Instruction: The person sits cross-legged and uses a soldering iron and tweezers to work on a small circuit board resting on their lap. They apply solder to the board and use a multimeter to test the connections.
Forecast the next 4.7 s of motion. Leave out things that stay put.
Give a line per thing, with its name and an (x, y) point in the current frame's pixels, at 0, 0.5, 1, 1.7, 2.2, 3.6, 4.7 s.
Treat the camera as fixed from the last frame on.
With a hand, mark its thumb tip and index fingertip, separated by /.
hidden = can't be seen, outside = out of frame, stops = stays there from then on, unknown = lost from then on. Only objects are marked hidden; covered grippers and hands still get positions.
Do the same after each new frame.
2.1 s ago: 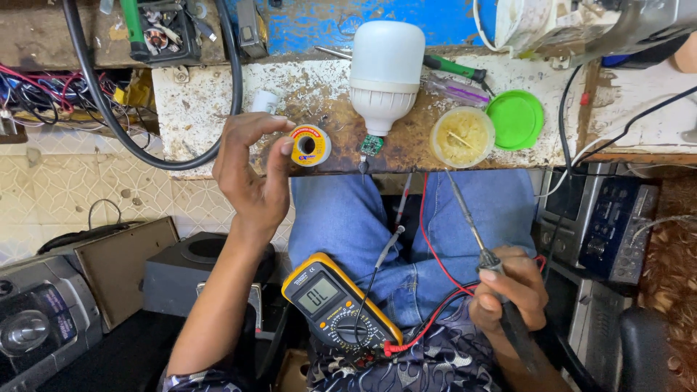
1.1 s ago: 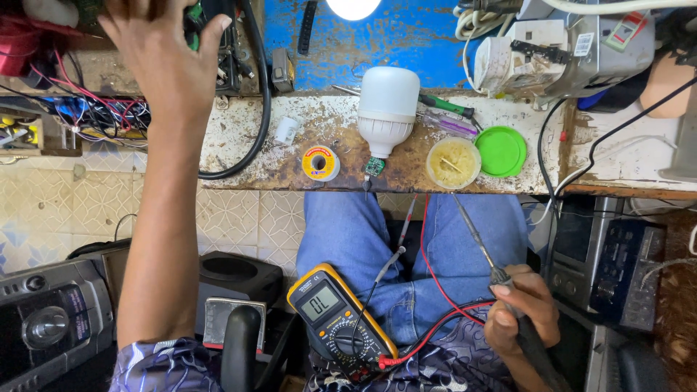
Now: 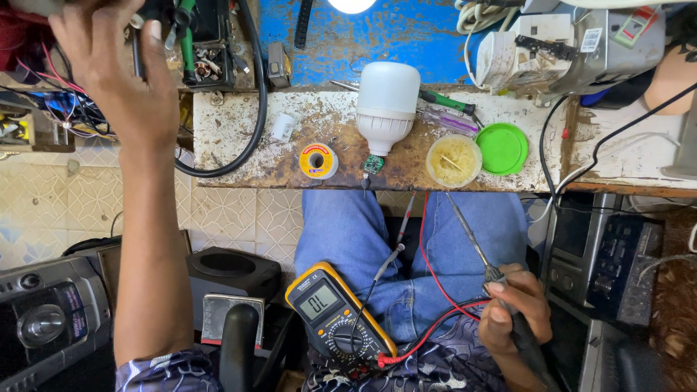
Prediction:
soldering iron: (494, 277) (497, 272) (495, 268) (489, 268) (485, 264) (459, 238) (478, 243)
metal tweezers: hidden (176, 33) (167, 32) (163, 144) (233, 159) (354, 198) (347, 238)
left hand: (144, 18)/(144, 1) (155, 42)/(156, 53) (148, 30)/(150, 52) (108, 141)/(113, 135) (232, 151)/(222, 153) (356, 191)/(353, 178) (341, 243)/(354, 252)
right hand: (498, 307)/(494, 287) (501, 302)/(498, 282) (502, 296)/(496, 277) (495, 297)/(492, 278) (492, 294)/(486, 275) (466, 263)/(465, 249) (489, 273)/(488, 257)

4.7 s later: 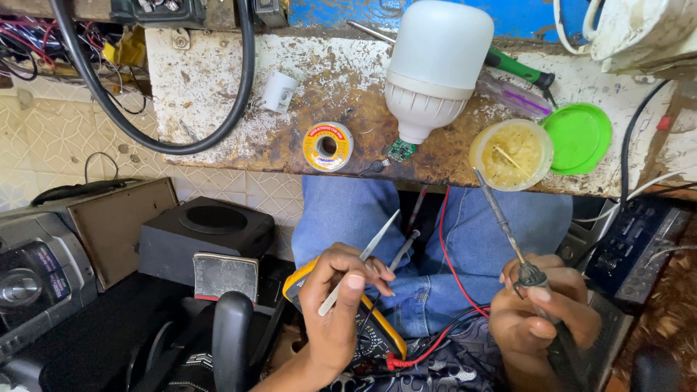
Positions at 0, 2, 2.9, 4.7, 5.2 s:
soldering iron: (531, 279) (524, 262) (503, 251) (529, 221) (529, 232)
metal tweezers: (360, 261) (404, 210) stops
left hand: (354, 275)/(369, 278) (409, 216)/(421, 224) stops
right hand: (546, 328)/(541, 297) (529, 253)/(521, 260) (514, 296)/(518, 269) (566, 199)/(596, 203) (540, 256)/(561, 244)

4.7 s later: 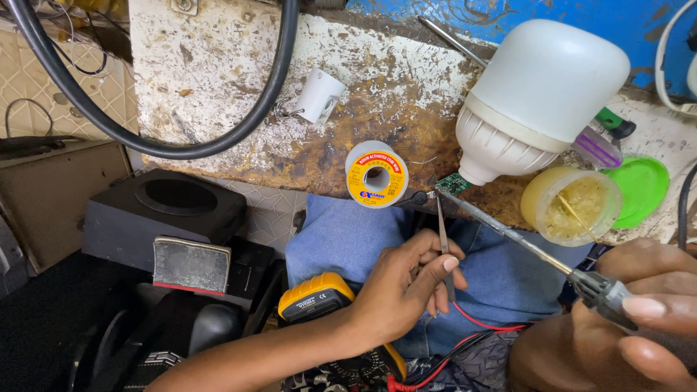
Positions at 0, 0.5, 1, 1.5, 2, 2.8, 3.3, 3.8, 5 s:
soldering iron: (597, 292) (599, 307) (577, 276) (573, 279) (605, 280) (567, 267) (562, 264) (567, 268) (558, 265)
right hand: (658, 286)/(676, 287) (628, 350)/(626, 321) (635, 283)/(644, 301) (651, 315)/(642, 304) (662, 264)/(682, 285) (631, 300)/(626, 292) (615, 293)/(622, 287) (613, 297)/(628, 298) (602, 298)/(620, 293)

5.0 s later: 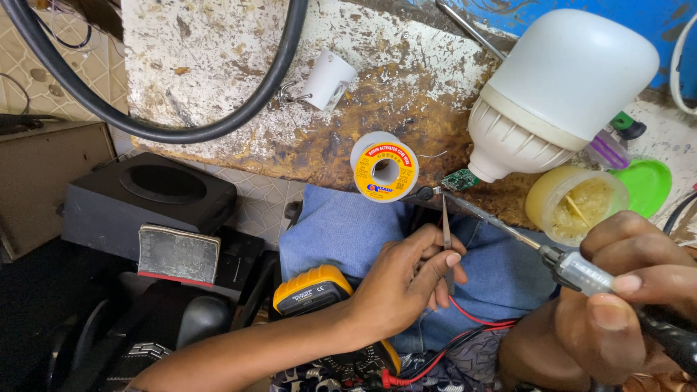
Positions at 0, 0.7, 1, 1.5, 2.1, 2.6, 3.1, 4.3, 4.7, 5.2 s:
soldering iron: (564, 265) (582, 280) (573, 275) (564, 265) (573, 269) (573, 268) (574, 268) (573, 268) (571, 267) (565, 264)
right hand: (609, 298)/(625, 294) (642, 302)/(640, 311) (634, 300)/(630, 308) (624, 279)/(630, 292) (644, 296)/(634, 297) (647, 294)/(634, 302) (645, 295)/(633, 302) (639, 289)/(638, 302) (638, 294)/(631, 297) (630, 286)/(625, 287)

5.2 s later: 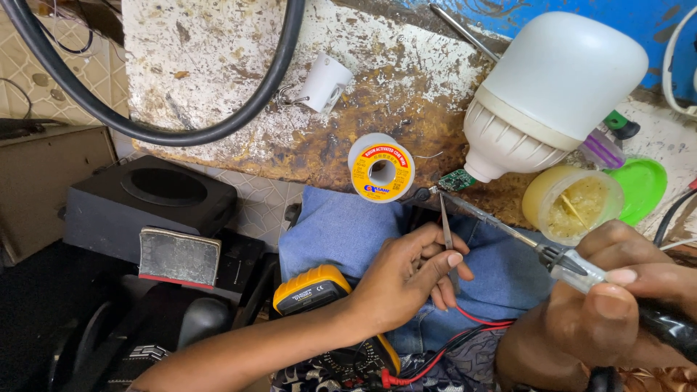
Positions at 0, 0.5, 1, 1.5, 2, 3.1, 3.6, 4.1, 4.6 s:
soldering iron: (560, 262) (558, 260) (561, 261) (590, 286) hidden hidden hidden hidden outside
metal tweezers: (449, 245) (448, 245) (449, 244) (447, 245) (444, 248) (435, 254) (429, 246) (445, 256) (443, 252)
left hand: (459, 255)/(461, 256) (458, 255)/(461, 256) (459, 257)/(462, 256) (457, 259)/(461, 257) (456, 263)/(460, 259) (448, 265)/(451, 264) (439, 255)/(446, 253) (456, 266)/(462, 268) (454, 264)/(459, 261)
right hand: (623, 284)/(619, 285) (618, 282)/(615, 282) (633, 286)/(621, 289) (678, 332)/(655, 322) outside outside outside outside outside/(666, 389)

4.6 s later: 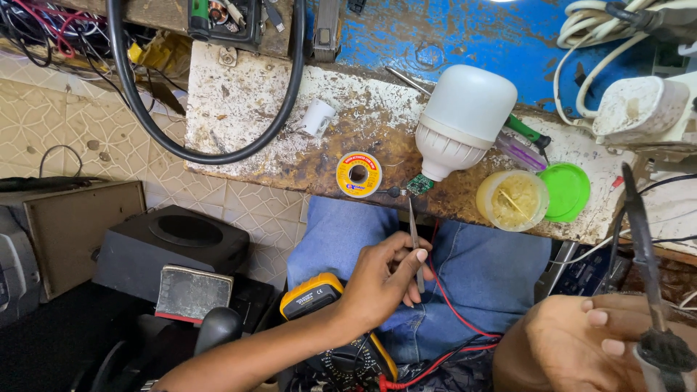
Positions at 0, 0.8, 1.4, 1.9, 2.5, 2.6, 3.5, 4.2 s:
soldering iron: (664, 346) (613, 325) (594, 312) (590, 309) (584, 306) (580, 304) (574, 298) (572, 300)
right hand: outside/(614, 349) outside/(613, 345) outside/(616, 351) (594, 389)/(613, 343) (594, 384)/(610, 336) (592, 386)/(615, 324) (595, 387)/(614, 321) (598, 389)/(630, 325)

